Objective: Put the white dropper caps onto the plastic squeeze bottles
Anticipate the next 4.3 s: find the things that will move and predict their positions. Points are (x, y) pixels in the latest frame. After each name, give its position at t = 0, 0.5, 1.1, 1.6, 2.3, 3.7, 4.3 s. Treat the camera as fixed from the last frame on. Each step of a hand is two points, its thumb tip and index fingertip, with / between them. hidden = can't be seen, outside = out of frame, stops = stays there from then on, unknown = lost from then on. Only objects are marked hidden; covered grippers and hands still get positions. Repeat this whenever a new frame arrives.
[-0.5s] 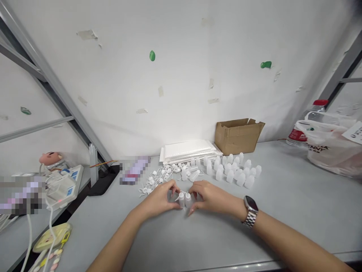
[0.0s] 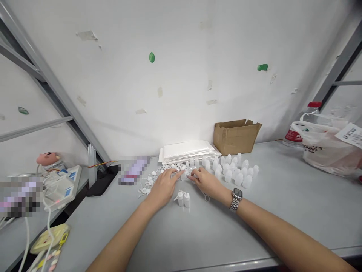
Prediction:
small capped squeeze bottle: (178, 175) (177, 176) (173, 183) (176, 187) stops
small capped squeeze bottle: (189, 173) (195, 172) (190, 176) (189, 186) stops
translucent plastic squeeze bottle: hidden hidden hidden hidden (216, 167) (208, 162) (206, 163)
left hand: (174, 181)/(183, 174) (178, 179)/(175, 179) (176, 187)/(176, 181) (169, 197)/(173, 182) (166, 180)/(164, 176) (168, 187)/(163, 182) (166, 185)/(162, 184)
right hand: (191, 176)/(192, 178) (204, 178)/(197, 172) (191, 182)/(193, 183) (197, 186)/(195, 176) (218, 170)/(217, 165) (204, 165)/(208, 166) (202, 166)/(208, 171)

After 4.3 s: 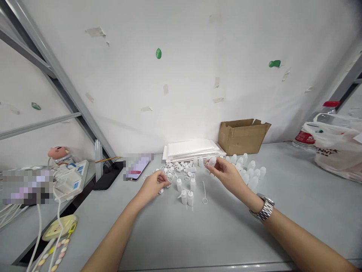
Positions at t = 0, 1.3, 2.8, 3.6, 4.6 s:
translucent plastic squeeze bottle: (212, 162) (198, 178) (200, 182) (200, 186) (197, 178)
thin white cap tether: (167, 183) (190, 171) (194, 175) (194, 200) (192, 187)
left hand: (170, 183)/(166, 182) (193, 164)/(193, 163) (194, 173)/(192, 169) (201, 179)/(200, 174) (192, 170)/(196, 169)
right hand: (207, 165)/(213, 171) (200, 184)/(196, 175) (201, 188)/(198, 178) (195, 193)/(200, 203) (201, 176)/(203, 190)

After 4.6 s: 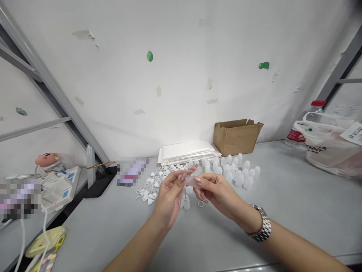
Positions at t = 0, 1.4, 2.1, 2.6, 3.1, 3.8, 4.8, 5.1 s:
translucent plastic squeeze bottle: (191, 181) (191, 185) (191, 185) (199, 170) (195, 175) (194, 176) (191, 184) (190, 184)
thin white cap tether: (186, 191) (194, 173) (186, 188) (192, 176) (196, 166) (196, 167) (193, 171) (188, 175)
white dropper cap: hidden hidden hidden hidden hidden (160, 168) (179, 175) (180, 176)
left hand: (185, 174)/(190, 172) (185, 174)/(191, 171) (189, 178)/(196, 177) (149, 171)/(152, 169) (155, 175)/(156, 175) (157, 172)/(162, 164) (180, 174)/(180, 173) (182, 177)/(182, 173)
right hand: (195, 179)/(197, 193) (188, 189)/(188, 192) (192, 190)/(194, 202) (197, 174)/(195, 179) (194, 179)/(193, 186) (193, 180)/(194, 176) (191, 190)/(192, 187) (194, 193)/(192, 186)

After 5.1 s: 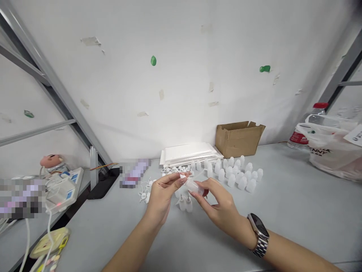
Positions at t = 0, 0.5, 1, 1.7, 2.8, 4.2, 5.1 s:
translucent plastic squeeze bottle: (193, 186) (195, 184) (196, 179) (192, 182) (193, 187) stops
thin white cap tether: (191, 177) (193, 175) hidden hidden (193, 174) (177, 177) (176, 179)
left hand: (185, 178)/(185, 174) (184, 178)/(187, 174) (185, 179)/(183, 172) (184, 176)/(184, 172) (185, 178)/(185, 174) (170, 169)/(177, 165) (168, 168)/(178, 167)
right hand: (197, 194)/(195, 188) (196, 188)/(196, 188) (199, 180)/(196, 181) (197, 181)/(195, 191) (196, 182)/(194, 199) (194, 187)/(196, 193) (195, 189)/(196, 193)

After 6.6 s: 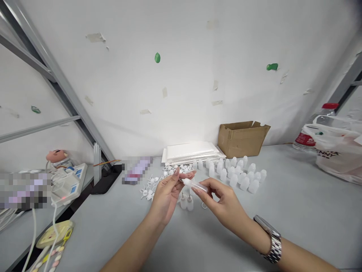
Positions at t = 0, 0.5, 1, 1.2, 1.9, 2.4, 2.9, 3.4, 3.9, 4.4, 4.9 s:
translucent plastic squeeze bottle: (198, 187) (197, 183) (195, 189) (202, 171) (197, 182) (199, 193) (204, 195) (205, 174) (198, 178) stops
white dropper cap: (187, 182) (187, 179) (186, 183) (197, 167) (197, 178) (199, 201) (203, 199) (205, 170) (198, 173) stops
thin white cap tether: hidden hidden hidden hidden hidden hidden hidden hidden (175, 178) (169, 167) (164, 164)
left hand: (179, 170)/(189, 175) (175, 167)/(190, 172) (182, 172)/(189, 173) (164, 161)/(170, 157) (170, 177)/(174, 173) (172, 180)/(177, 175) (175, 179)/(179, 175) (184, 181)/(189, 181) (179, 179)/(180, 180) (172, 166)/(171, 168) (163, 160)/(161, 162)
right hand: (197, 190)/(198, 193) (198, 185)/(197, 191) (193, 191)/(192, 192) (203, 175)/(202, 173) (197, 185)/(201, 186) (207, 188)/(201, 180) (212, 194)/(204, 194) (204, 175)/(207, 175) (205, 174)/(205, 169) (211, 172)/(211, 170) (212, 164)/(217, 166)

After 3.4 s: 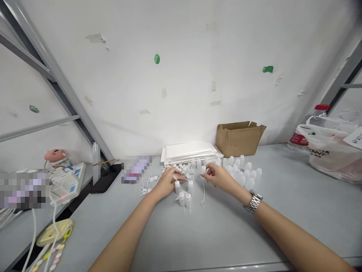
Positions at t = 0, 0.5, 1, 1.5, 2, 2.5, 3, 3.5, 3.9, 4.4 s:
translucent plastic squeeze bottle: (204, 173) (197, 176) (197, 176) (197, 176) hidden hidden hidden hidden hidden hidden
white dropper cap: (204, 168) (197, 172) (197, 172) (197, 172) hidden hidden hidden hidden hidden hidden
translucent plastic squeeze bottle: (209, 166) (210, 166) (210, 166) (213, 162) (198, 177) (195, 183) (196, 181) stops
thin white cap tether: hidden (174, 177) (168, 166) (164, 163) (173, 167) (190, 174) (185, 174) (186, 177) (187, 181) (185, 183)
left hand: (182, 180)/(187, 180) (178, 178)/(179, 179) (172, 165)/(170, 167) (162, 159)/(161, 161) (172, 165)/(172, 161) (185, 172)/(188, 168) (190, 175)/(191, 173) (186, 173)/(189, 173) (190, 176)/(194, 172) (187, 172)/(195, 172)
right hand: (202, 174)/(205, 174) (203, 173)/(203, 168) (209, 170)/(209, 169) (210, 163)/(215, 165) (197, 180)/(191, 173) (192, 186)/(190, 184) (193, 186)/(193, 180) (192, 185)/(191, 182) (193, 182)/(192, 184) (192, 182)/(191, 183)

